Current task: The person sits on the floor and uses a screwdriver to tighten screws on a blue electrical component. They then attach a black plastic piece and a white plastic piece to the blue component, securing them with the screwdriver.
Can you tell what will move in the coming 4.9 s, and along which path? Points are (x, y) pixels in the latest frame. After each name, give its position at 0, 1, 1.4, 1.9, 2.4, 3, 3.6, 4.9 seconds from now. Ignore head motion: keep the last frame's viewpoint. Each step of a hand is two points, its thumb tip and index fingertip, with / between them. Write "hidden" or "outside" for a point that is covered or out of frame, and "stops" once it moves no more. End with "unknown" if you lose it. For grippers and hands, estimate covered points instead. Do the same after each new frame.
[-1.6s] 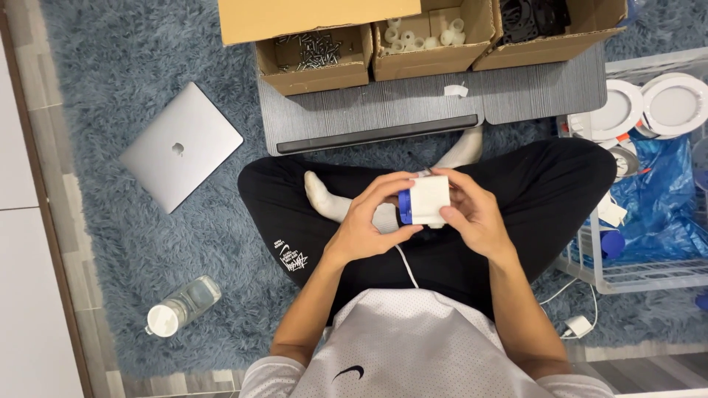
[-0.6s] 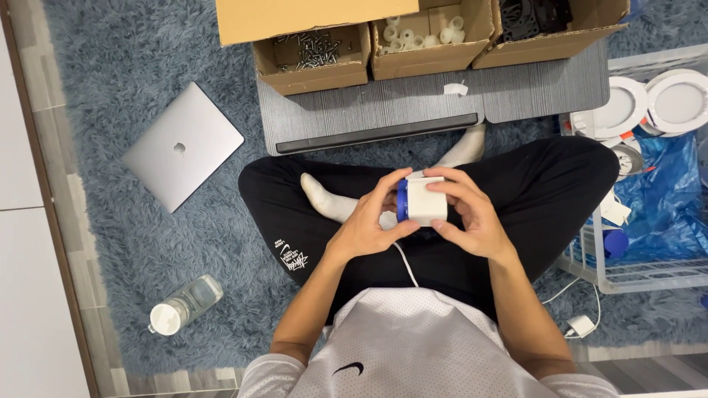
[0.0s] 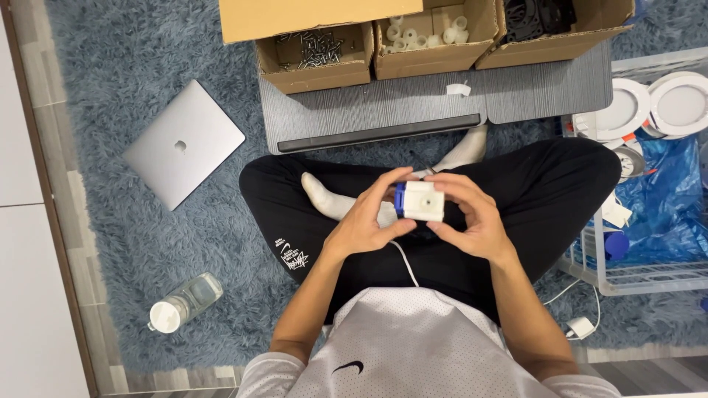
assembled blue and white socket: (420, 201) (411, 202) (413, 202) (411, 196) (420, 199) (537, 185) outside (624, 230)
left hand: (419, 224)/(413, 170) (407, 211)/(410, 177) (413, 227)/(409, 177) (413, 218)/(408, 176) (419, 225)/(407, 170) (416, 221)/(419, 186) (409, 220)/(415, 192) outside
right hand: (427, 223)/(434, 182) (416, 226)/(418, 191) (425, 213)/(424, 176) (428, 206)/(423, 170) (428, 234)/(439, 194) (515, 208)/(550, 154) (690, 215)/outside (563, 126)/(574, 114)

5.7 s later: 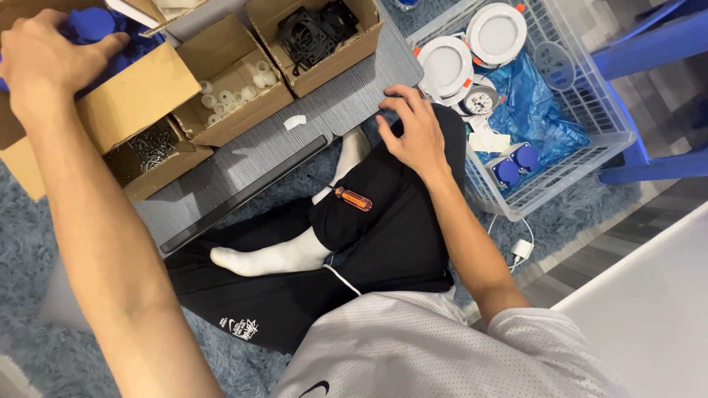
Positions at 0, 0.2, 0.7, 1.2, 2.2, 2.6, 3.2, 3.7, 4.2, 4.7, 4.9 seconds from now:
blue socket cover with black core: (91, 27) (56, 9) (103, 132) (257, 191) (285, 179) (284, 176) (262, 176) (270, 178) stops
black plastic gasket: hidden hidden hidden hidden (342, 55) (340, 132) (285, 180) (276, 178) stops
left hand: (123, 34)/(79, 32) (91, 19)/(52, 10) (143, 149)/(76, 94) (279, 208)/(246, 171) (302, 195)/(273, 163) (302, 195)/(273, 162) (277, 198)/(274, 192) (269, 194)/(272, 191) stops
right hand: (380, 117)/(383, 108) (381, 117)/(384, 108) (382, 116)/(381, 109) (315, 56)/(325, 52) (354, 60)/(352, 62) (355, 124)/(358, 116) (300, 169)/(295, 164) (293, 179)/(290, 171) (295, 176)/(292, 175) stops

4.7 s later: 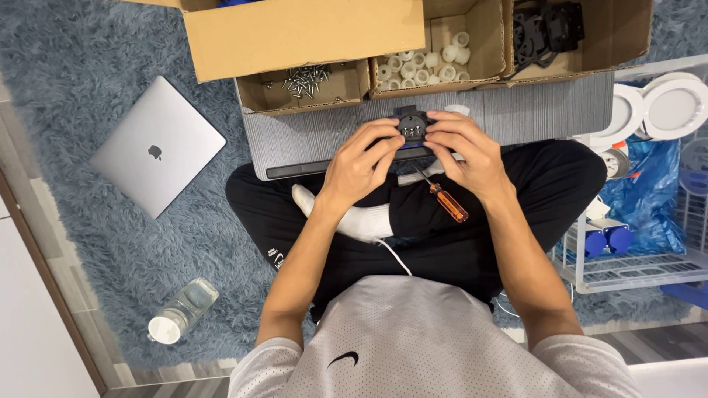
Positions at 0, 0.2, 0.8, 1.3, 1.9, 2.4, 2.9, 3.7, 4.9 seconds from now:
blue socket cover with black core: (412, 127) (411, 128) (414, 127) (412, 126) (409, 129) (409, 131) (409, 131) (410, 137) (392, 122)
black plastic gasket: (412, 126) (411, 127) (414, 126) (412, 125) (409, 128) (409, 130) (409, 130) (410, 139) (394, 121)
left hand: (397, 143)/(404, 143) (399, 143)/(404, 143) (396, 144)/(401, 146) (401, 150)/(400, 139) (406, 149)/(397, 117) (406, 150)/(395, 120) (407, 150)/(396, 121) (404, 149)/(398, 128) (401, 140)/(400, 95)
right hand: (424, 138)/(424, 136) (425, 138)/(423, 137) (426, 140)/(425, 141) (426, 141)/(424, 141) (424, 143)/(422, 146) (425, 143)/(423, 147) (424, 144)/(423, 146) (428, 121)/(427, 116) unknown

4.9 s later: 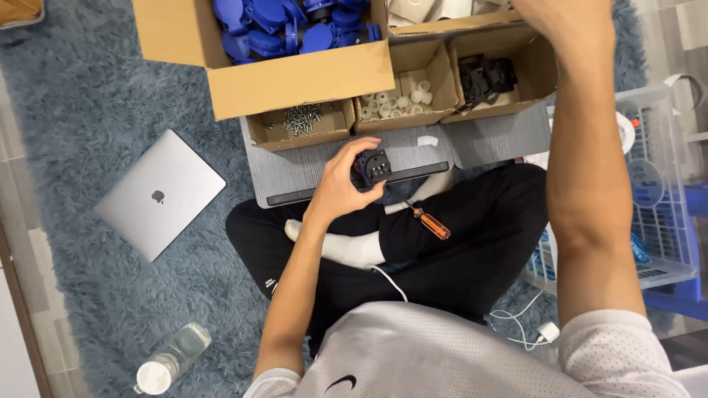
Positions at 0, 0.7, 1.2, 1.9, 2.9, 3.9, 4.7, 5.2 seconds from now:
blue socket cover with black core: (373, 167) (367, 161) (344, 176) (345, 169) (382, 168) (380, 175) (379, 180) (367, 174)
black plastic gasket: (374, 167) (369, 161) (344, 176) (349, 168) hidden hidden hidden hidden
white socket housing: hidden hidden (410, 149) (379, 164) (388, 167) (373, 155) (375, 159) (365, 152)
left hand: (382, 183)/(377, 145) (377, 176)/(371, 135) (364, 190)/(339, 149) (352, 187)/(331, 146) (391, 185)/(389, 155) (386, 182)/(367, 142) (386, 189)/(369, 151) (373, 177)/(358, 146)

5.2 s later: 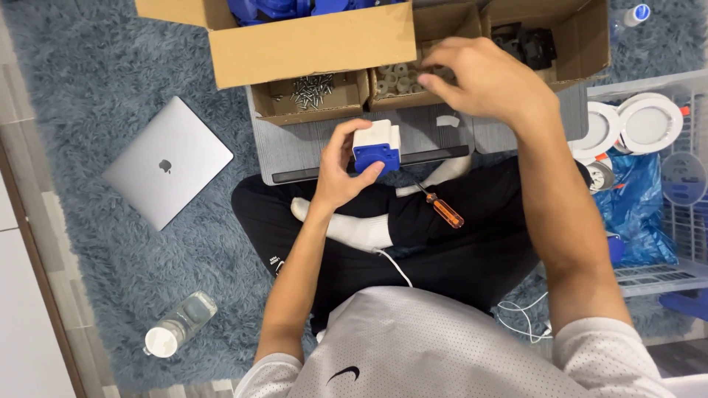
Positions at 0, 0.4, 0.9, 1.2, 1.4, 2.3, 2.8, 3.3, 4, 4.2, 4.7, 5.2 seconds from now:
blue socket cover with black core: (376, 159) (371, 155) (370, 154) (368, 157) (370, 159) (378, 160) (394, 175) (400, 204) (399, 185) (390, 159) (389, 147) (381, 148)
white socket housing: (376, 135) (373, 133) (373, 133) (370, 134) (372, 135) (378, 137) (389, 152) (396, 181) (390, 162) (377, 139) (371, 141) (362, 150)
white plastic cable nut: hidden hidden hidden (451, 74) (443, 120) (407, 143) (415, 147) (426, 171) hidden hidden hidden hidden
orange-handled screwdriver: (441, 208) (441, 208) (441, 208) (441, 208) (441, 208) (441, 208) (441, 208) (441, 208) (441, 208) (433, 202) (446, 199) (484, 153)
left hand: (383, 163)/(369, 128) (374, 158)/(367, 125) (371, 156)/(367, 125) (370, 159)/(366, 126) (373, 162)/(364, 124) (388, 175)/(371, 124) (401, 191)/(383, 139) (405, 212)/(394, 172) (407, 192)/(390, 150) (402, 169)/(367, 123) (401, 154)/(374, 123) (391, 152)/(372, 124)
right hand: (422, 78)/(426, 67) (411, 82)/(427, 69) (421, 74)/(421, 59) (449, 77)/(451, 67) (437, 125)/(446, 112) (408, 145)/(406, 137) (416, 141)/(412, 147) (449, 154)/(422, 149) (441, 169)/(430, 167) (425, 216)/(428, 193) (448, 209)/(442, 203) (519, 167)/(568, 142)

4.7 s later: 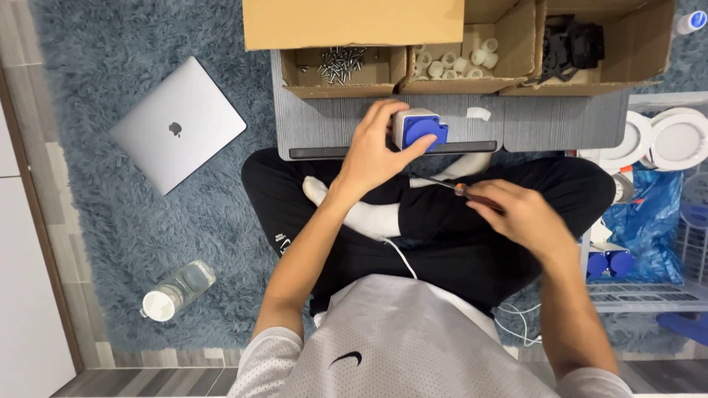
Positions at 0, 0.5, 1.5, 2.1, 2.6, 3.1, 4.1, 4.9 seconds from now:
white socket housing: (407, 123) (395, 132) (397, 132) (397, 132) (397, 132) (397, 132) hidden hidden
orange-handled screwdriver: (470, 193) (540, 147) (457, 78) (537, 135) (542, 139) (551, 140) (501, 118) (496, 125)
small metal screw: hidden hidden hidden (368, 116) (374, 131) (383, 142) (413, 140) (417, 141)
left hand: (430, 141)/(405, 106) (420, 139)/(403, 107) (398, 132)/(388, 113) (373, 126)/(369, 98) (377, 133)/(380, 125) (383, 143)/(384, 133) (427, 145)/(423, 118) (427, 146)/(423, 117)
right hand: (469, 205)/(464, 198) (573, 166)/(639, 143) (464, 78)/(480, 62) (598, 141)/(640, 120) (607, 141)/(641, 122) (599, 148)/(649, 100) (510, 113)/(579, 63) (463, 130)/(541, 70)

